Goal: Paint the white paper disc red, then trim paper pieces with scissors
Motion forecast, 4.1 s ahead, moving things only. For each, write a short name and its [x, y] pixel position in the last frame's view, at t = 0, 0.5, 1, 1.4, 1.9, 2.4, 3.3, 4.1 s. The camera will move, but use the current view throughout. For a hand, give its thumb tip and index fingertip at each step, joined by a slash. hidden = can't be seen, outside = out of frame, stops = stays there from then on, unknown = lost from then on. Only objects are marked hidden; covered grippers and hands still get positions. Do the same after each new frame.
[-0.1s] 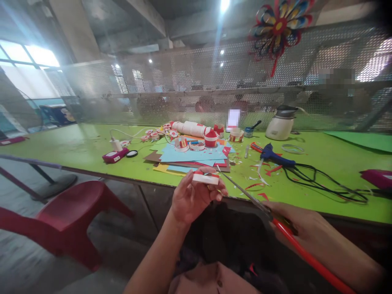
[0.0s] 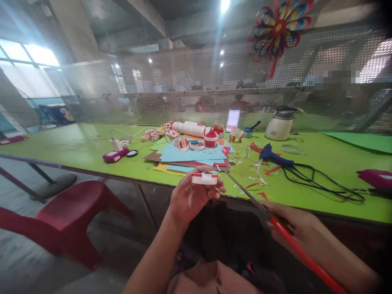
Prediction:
large scissors with red and yellow handles: [269, 215] [268, 237] [284, 197] [270, 188] [264, 201] [273, 211] [277, 276] [267, 263]
white paper disc with red trim: [205, 179] [204, 180] [234, 197] [234, 205] [226, 192] [210, 187] [205, 175] [213, 177]
left hand: [193, 173]/[210, 171] [194, 174]/[213, 167] [226, 187]/[241, 185] [232, 208]/[240, 193] [232, 202]/[227, 172] [205, 195]/[211, 165] [195, 167]/[205, 163] [204, 174]/[206, 169]
right hand: [270, 224]/[252, 208] [267, 249]/[254, 233] [278, 210]/[262, 199] [251, 209]/[242, 187] [256, 217]/[244, 208] [264, 223]/[254, 210] outside/[257, 279] [287, 275]/[244, 267]

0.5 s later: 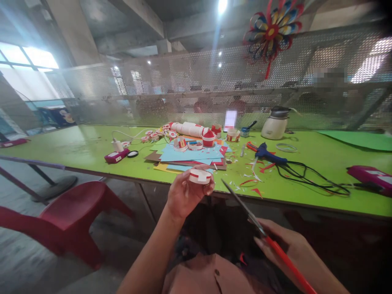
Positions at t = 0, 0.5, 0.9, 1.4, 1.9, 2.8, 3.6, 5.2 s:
large scissors with red and yellow handles: [260, 228] [270, 189] [256, 181] [252, 193] [261, 202] [261, 255] [254, 246] [255, 247]
white paper disc with red trim: [200, 176] [226, 189] [224, 196] [219, 185] [204, 182] [201, 172] [208, 174] [205, 179]
left hand: [191, 171]/[209, 165] [218, 181]/[233, 179] [222, 197]/[231, 186] [223, 194]/[220, 169] [200, 187]/[206, 162] [191, 164]/[201, 161] [200, 171]/[202, 166] [197, 179]/[201, 164]
right hand: [258, 238]/[248, 225] [263, 199]/[252, 192] [239, 199]/[233, 181] [244, 206]/[236, 200] [252, 212]/[246, 202] [286, 275]/[245, 260] [270, 254]/[235, 251] [275, 274]/[239, 253]

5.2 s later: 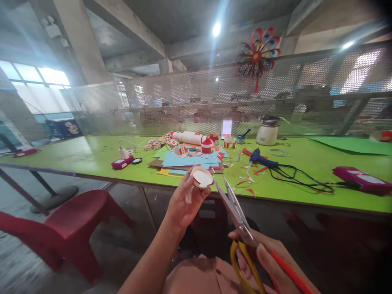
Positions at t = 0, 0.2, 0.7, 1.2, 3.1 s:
white paper disc with red trim: [202, 177] [202, 178] [202, 183] stops
left hand: [195, 177]/[199, 165] [194, 175]/[200, 166] [193, 181]/[205, 169] [196, 188]/[209, 177] [199, 184]/[207, 177]
right hand: [257, 246]/[232, 239] [254, 245]/[231, 239] [251, 239]/[228, 241] [251, 238]/[232, 241] [245, 220]/[223, 234]

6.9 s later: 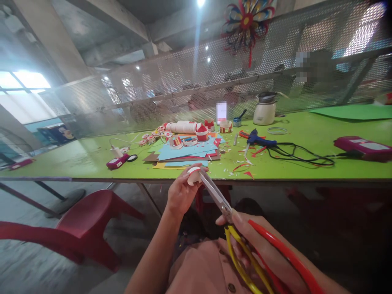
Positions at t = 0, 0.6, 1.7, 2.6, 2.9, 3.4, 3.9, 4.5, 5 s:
large scissors with red and yellow handles: [229, 214] [235, 223] [235, 223] [248, 222] [246, 224] [247, 222] stops
white paper disc with red trim: [194, 175] [197, 172] [198, 174] [197, 174] [204, 172] [207, 172] [208, 173] [207, 175] [206, 178]
left hand: [189, 173]/[199, 164] [195, 173]/[204, 164] [195, 175]/[204, 165] [198, 185]/[203, 166] [208, 186]/[209, 162] [213, 185]/[209, 161] [215, 187]/[210, 162] [214, 189]/[209, 164] [213, 192]/[208, 166]
right hand: [231, 213]/[218, 227] [222, 228]/[223, 235] [227, 229]/[222, 227] [241, 228]/[232, 224] [237, 231]/[228, 221] [240, 234]/[236, 220] [241, 234]/[238, 221] [241, 234]/[236, 221] [242, 236]/[237, 227]

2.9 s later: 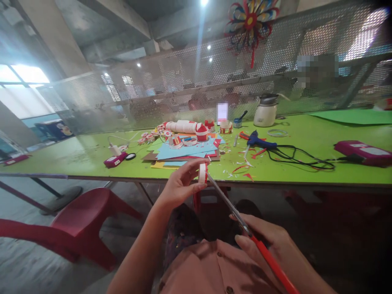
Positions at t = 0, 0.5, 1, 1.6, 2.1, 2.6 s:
left hand: [207, 187]/[209, 163] [212, 187]/[209, 162] [214, 189]/[210, 163] [213, 191]/[208, 165] [212, 194]/[208, 167] [209, 192]/[207, 168]
right hand: [236, 234]/[227, 224] [239, 238]/[235, 223] [240, 238]/[237, 224] [239, 238]/[235, 224] [241, 239]/[236, 230] [242, 234]/[233, 228]

